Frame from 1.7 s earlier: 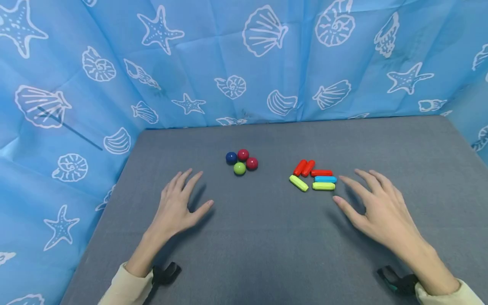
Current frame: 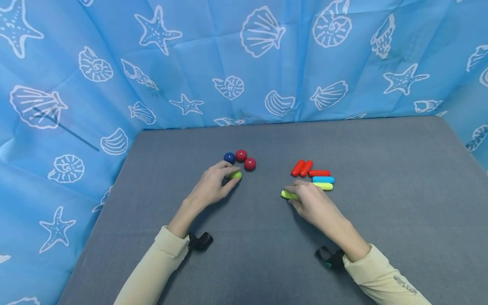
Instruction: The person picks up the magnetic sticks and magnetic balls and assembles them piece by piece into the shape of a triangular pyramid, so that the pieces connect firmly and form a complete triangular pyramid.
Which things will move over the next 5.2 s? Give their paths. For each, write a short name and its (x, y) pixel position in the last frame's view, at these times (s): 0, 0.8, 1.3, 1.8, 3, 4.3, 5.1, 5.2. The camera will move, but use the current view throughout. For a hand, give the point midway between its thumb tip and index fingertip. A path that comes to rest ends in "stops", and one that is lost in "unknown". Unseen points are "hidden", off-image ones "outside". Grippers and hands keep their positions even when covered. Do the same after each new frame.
green magnetic ball: (236, 175) (235, 195) (241, 206) (243, 207) (233, 210) (229, 208) stops
red magnetic ball: (250, 164) (250, 164) (250, 164) (250, 164) (250, 164) (251, 168) (260, 190) (260, 193)
yellow-green magnetic stick: (289, 195) (277, 199) (264, 201) (255, 206) (249, 206) (245, 205) (243, 201) (243, 201)
left hand: (244, 175) (243, 199) (251, 210) (253, 211) (246, 211) (242, 210) stops
right hand: (292, 196) (282, 200) (268, 204) (261, 208) (253, 193) (252, 169) (261, 192) (261, 194)

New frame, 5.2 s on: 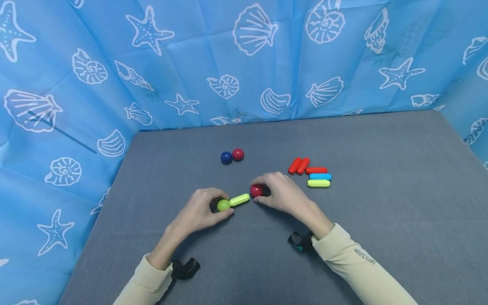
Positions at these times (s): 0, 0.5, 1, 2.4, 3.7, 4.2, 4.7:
green magnetic ball: (223, 206) (224, 206) (223, 208) (228, 219) (257, 234) (265, 236) (270, 235)
red magnetic ball: (256, 191) (254, 194) (254, 194) (247, 190) (239, 202) (242, 205) (243, 207)
yellow-green magnetic stick: (239, 200) (240, 200) (239, 201) (238, 205) (248, 217) (254, 221) (257, 221)
yellow-green magnetic stick: (318, 183) (318, 183) (318, 183) (318, 183) (310, 189) (290, 192) (262, 198)
left hand: (236, 207) (236, 208) (237, 211) (255, 192) (245, 205) (248, 210) (250, 213)
right hand: (257, 193) (255, 196) (257, 195) (320, 185) (310, 192) (291, 195) (265, 201)

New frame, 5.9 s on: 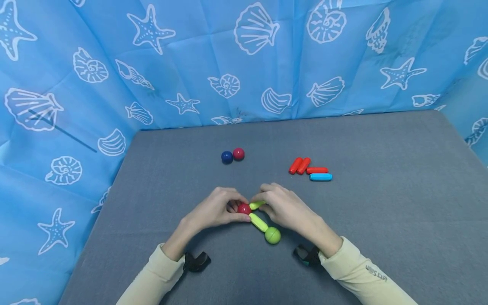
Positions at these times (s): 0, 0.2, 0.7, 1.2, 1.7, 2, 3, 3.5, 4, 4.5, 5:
green magnetic ball: (273, 236) (274, 235) (276, 226) (276, 222) (276, 222) (276, 221) (277, 223) (277, 223) (271, 219) (260, 217) (260, 218)
red magnetic ball: (244, 209) (244, 210) (242, 212) (240, 212) (240, 212) (240, 212) (241, 213) (241, 213) (234, 212) (225, 211) (225, 211)
yellow-green magnetic stick: (258, 222) (259, 223) (259, 219) (258, 218) (259, 218) (258, 217) (260, 218) (259, 218) (253, 216) (243, 215) (243, 216)
yellow-green magnetic stick: (257, 205) (257, 206) (255, 201) (252, 201) (252, 201) (252, 201) (252, 202) (252, 202) (245, 201) (236, 200) (236, 200)
blue magnetic stick: (321, 177) (321, 177) (321, 177) (317, 176) (298, 183) (279, 189) (267, 200) (267, 200) (261, 202) (252, 201) (251, 201)
left hand: (254, 213) (255, 214) (252, 215) (254, 211) (255, 211) (255, 211) (256, 212) (256, 210) (249, 209) (239, 208) (239, 208)
right hand: (261, 208) (260, 209) (273, 195) (318, 179) (301, 184) (282, 192) (271, 200) (271, 201) (265, 182) (247, 155) (239, 158)

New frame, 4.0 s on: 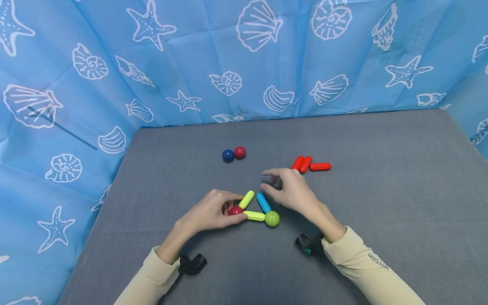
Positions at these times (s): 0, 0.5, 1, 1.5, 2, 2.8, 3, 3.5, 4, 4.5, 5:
green magnetic ball: (272, 219) (262, 217) (261, 218) (263, 218) (264, 217) (264, 217) (264, 218) (265, 217) (266, 216) stops
red magnetic ball: (240, 152) (240, 152) (240, 155) (251, 165) (251, 178) (252, 183) stops
yellow-green magnetic stick: (255, 216) (244, 215) (244, 215) (245, 214) (246, 214) stops
left hand: (250, 209) (241, 207) (241, 208) (240, 211) stops
right hand: (267, 182) (248, 154) (241, 157) (250, 165) (250, 180) (258, 186) (257, 199) (258, 200) (260, 196) (286, 171) (319, 167)

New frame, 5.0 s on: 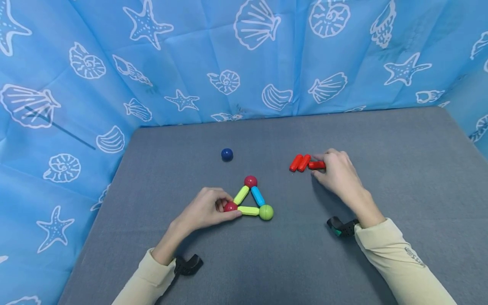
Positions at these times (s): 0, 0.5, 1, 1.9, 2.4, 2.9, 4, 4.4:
green magnetic ball: (266, 213) (267, 211) (269, 212) (267, 215) (266, 217) (243, 230) (238, 223) (235, 207)
red magnetic ball: (231, 208) (232, 208) (234, 208) (234, 208) (233, 206) (234, 195) (245, 186) (252, 179)
red magnetic ball: (251, 181) (251, 182) (251, 181) (252, 182) (254, 181) (267, 202) (271, 208) (271, 208)
yellow-green magnetic stick: (249, 211) (250, 211) (251, 211) (251, 210) (250, 210) (237, 211) (241, 198) (247, 189)
yellow-green magnetic stick: (242, 195) (242, 195) (243, 195) (243, 195) (244, 194) (250, 198) (258, 197) (262, 193)
blue magnetic stick: (258, 197) (258, 196) (260, 195) (257, 190) (260, 194) (256, 215) (255, 214) (254, 208)
red magnetic stick: (317, 165) (318, 171) (289, 178) (258, 200) (256, 201) (243, 213) (242, 206) (244, 197)
red magnetic stick: (304, 163) (304, 163) (304, 163) (304, 163) (304, 163) (304, 163) (307, 171) (304, 175)
left hand: (241, 211) (243, 212) (244, 212) (244, 212) (245, 209) (242, 194) (248, 200) (248, 204)
right hand: (318, 165) (319, 171) (292, 179) (260, 204) (261, 203) (292, 176) (310, 173) (307, 180)

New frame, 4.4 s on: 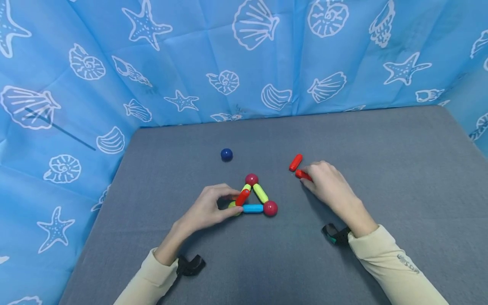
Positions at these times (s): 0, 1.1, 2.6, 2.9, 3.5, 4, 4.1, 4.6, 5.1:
green magnetic ball: (234, 208) (234, 207) (230, 202) (224, 191) (225, 187) (237, 183) (240, 182) stops
red magnetic ball: (252, 180) (253, 179) (254, 179) (256, 184) (257, 183) (265, 202) (267, 206) stops
red magnetic ball: (270, 208) (270, 212) (265, 213) (248, 217) (245, 215) (236, 220) stops
yellow-green magnetic stick: (261, 193) (257, 187) (259, 193) (252, 199) (251, 198) (250, 208) stops
blue magnetic stick: (253, 208) (252, 207) (247, 207) (235, 203) (233, 200) (234, 199) (236, 197) (238, 197) (239, 192)
red magnetic stick: (242, 197) (242, 196) (240, 194) (233, 189) (233, 186) (240, 188) (243, 188) stops
red magnetic stick: (303, 175) (261, 196) (255, 199) (243, 201) stops
red magnetic stick: (296, 163) (296, 163) (292, 167) (292, 170) (284, 174) (258, 188) (257, 191) (260, 194) (255, 196)
left hand: (248, 204) (247, 203) (242, 202) (234, 191) (239, 192) (240, 198) (241, 199) (243, 203) (246, 207)
right hand: (307, 180) (264, 198) (296, 164) (299, 168) (285, 175) (261, 190) (260, 194) (263, 198) (259, 199)

